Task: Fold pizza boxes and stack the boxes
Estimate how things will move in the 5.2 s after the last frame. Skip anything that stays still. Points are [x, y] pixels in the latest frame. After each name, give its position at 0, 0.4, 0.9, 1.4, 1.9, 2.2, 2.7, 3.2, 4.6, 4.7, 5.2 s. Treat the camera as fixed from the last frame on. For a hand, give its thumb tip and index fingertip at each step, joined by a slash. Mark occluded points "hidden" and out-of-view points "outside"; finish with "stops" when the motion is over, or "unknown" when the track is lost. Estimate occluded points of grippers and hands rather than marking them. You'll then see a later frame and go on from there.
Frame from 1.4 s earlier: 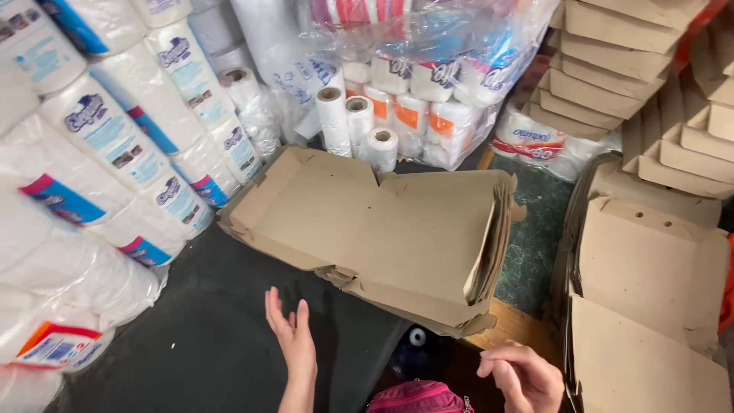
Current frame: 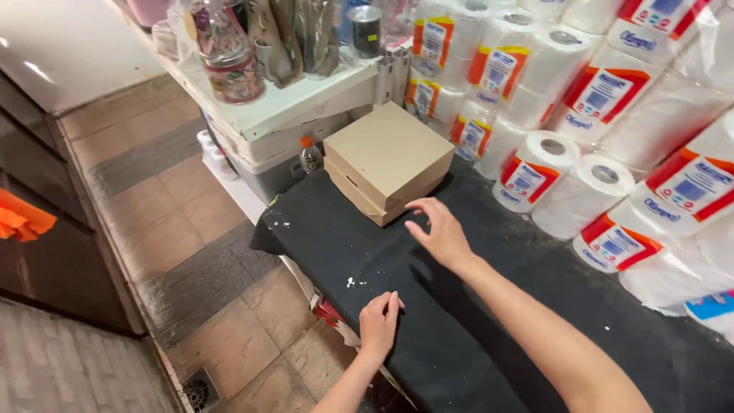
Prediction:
cardboard pizza box with round holes: [389, 151] [389, 151] [378, 161] [375, 160] [444, 223] [552, 299] outside [705, 404] [706, 366] [708, 364] outside
left hand: [395, 294]/[399, 311] [393, 297]/[390, 316] [391, 299]/[389, 318] [391, 298]/[389, 317] [392, 301]/[389, 320] [440, 312]/[440, 295] outside [655, 398]/[665, 334] [657, 355]/[692, 353] [661, 352]/[696, 348] [684, 405]/[669, 384]
right hand: [408, 224]/[406, 209] [467, 115]/[468, 121] [419, 181]/[426, 171] [423, 196]/[408, 174] [486, 278]/[505, 244] [576, 372]/[624, 345] outside outside outside outside outside

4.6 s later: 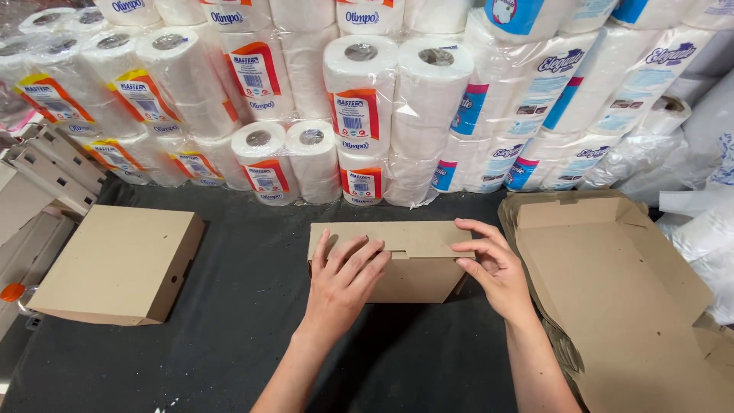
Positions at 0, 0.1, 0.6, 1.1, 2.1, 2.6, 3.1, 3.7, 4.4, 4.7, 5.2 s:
cardboard pizza box with round holes: [396, 259] [395, 258] [393, 246] [390, 248] [389, 251] [389, 251] [390, 253] [392, 248] [393, 280] [442, 251] [445, 250]
left hand: [381, 268]/[390, 253] [381, 264]/[389, 248] [405, 296]/[384, 293] [407, 314]/[399, 282] [404, 320]/[403, 287] [392, 317]/[387, 288] [331, 294]/[328, 305] [314, 286]/[307, 285] [344, 374]/[342, 352] [339, 338]/[332, 339] [440, 355]/[428, 324]
right hand: [457, 259]/[453, 247] [453, 253]/[445, 241] [467, 225]/[443, 199] [458, 275]/[456, 269] [534, 298]/[494, 284] [464, 319]/[501, 296] [465, 322]/[501, 300] [472, 315]/[509, 296] [458, 224]/[458, 215] [533, 242]/[540, 231] [512, 294]/[538, 292]

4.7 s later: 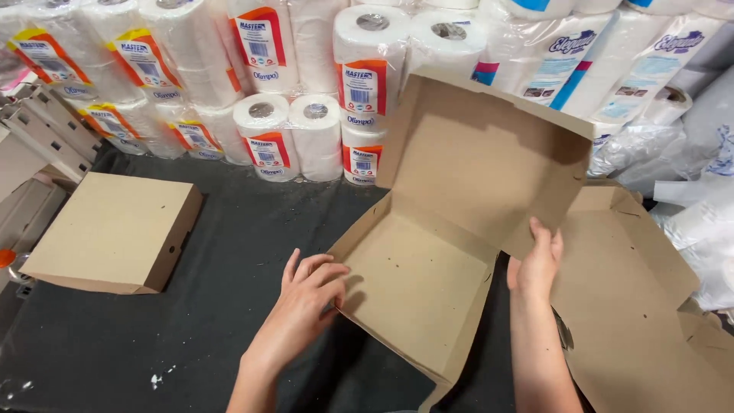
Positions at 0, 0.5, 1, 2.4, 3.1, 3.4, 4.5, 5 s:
cardboard pizza box with round holes: [445, 229] [446, 231] [440, 233] [436, 232] [357, 242] [342, 241] [330, 239] [329, 239]
left hand: [340, 311]/[334, 311] [437, 331]/[427, 302] [392, 290]/[404, 295] [378, 275]/[387, 272] [302, 295]/[298, 295] [374, 307]/[370, 283] [419, 298]/[411, 303] [420, 296]/[412, 298]
right hand: [535, 225]/[541, 215] [509, 276]/[534, 276] [485, 278]/[540, 263] [449, 296]/[447, 287] [424, 304]/[423, 303] [397, 311]/[394, 302] [432, 313]/[429, 307] [447, 315]/[443, 313]

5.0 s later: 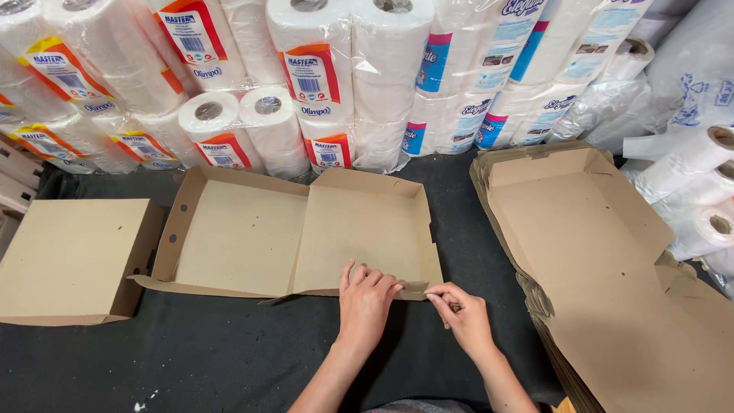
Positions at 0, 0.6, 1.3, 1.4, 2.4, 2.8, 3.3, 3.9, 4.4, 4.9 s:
cardboard pizza box with round holes: [300, 237] [303, 239] [325, 227] [321, 215] [319, 236] [318, 239] [321, 240] [330, 235] [341, 244] [340, 242]
left hand: [400, 283]/[392, 286] [396, 250]/[392, 243] [345, 141]/[345, 129] [314, 128]/[315, 113] [228, 311]/[233, 287] [316, 297]/[329, 300] [334, 291]/[333, 297] [325, 290]/[330, 297] [224, 312]/[225, 317] [209, 308]/[214, 307]
right hand: [429, 298]/[426, 297] [437, 292]/[426, 258] [512, 280]/[538, 243] [523, 295]/[547, 270] [383, 330]/[380, 285] [398, 297]/[393, 291] [398, 295]/[392, 287] [419, 284]/[413, 277] [382, 302]/[377, 290] [299, 296]/[279, 297]

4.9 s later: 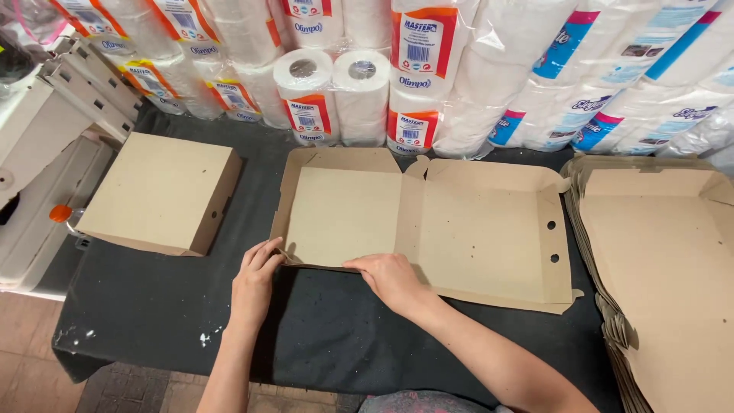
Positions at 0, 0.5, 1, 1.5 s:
cardboard pizza box with round holes: [411, 224] [407, 228] [413, 232] [407, 259]
left hand: [276, 262]/[281, 262] [237, 283]/[251, 262] [326, 306]/[312, 285] [290, 331]/[274, 307]
right hand: [363, 269]/[344, 266] [366, 357]/[348, 325] [563, 312]/[560, 310] [578, 330]/[585, 296]

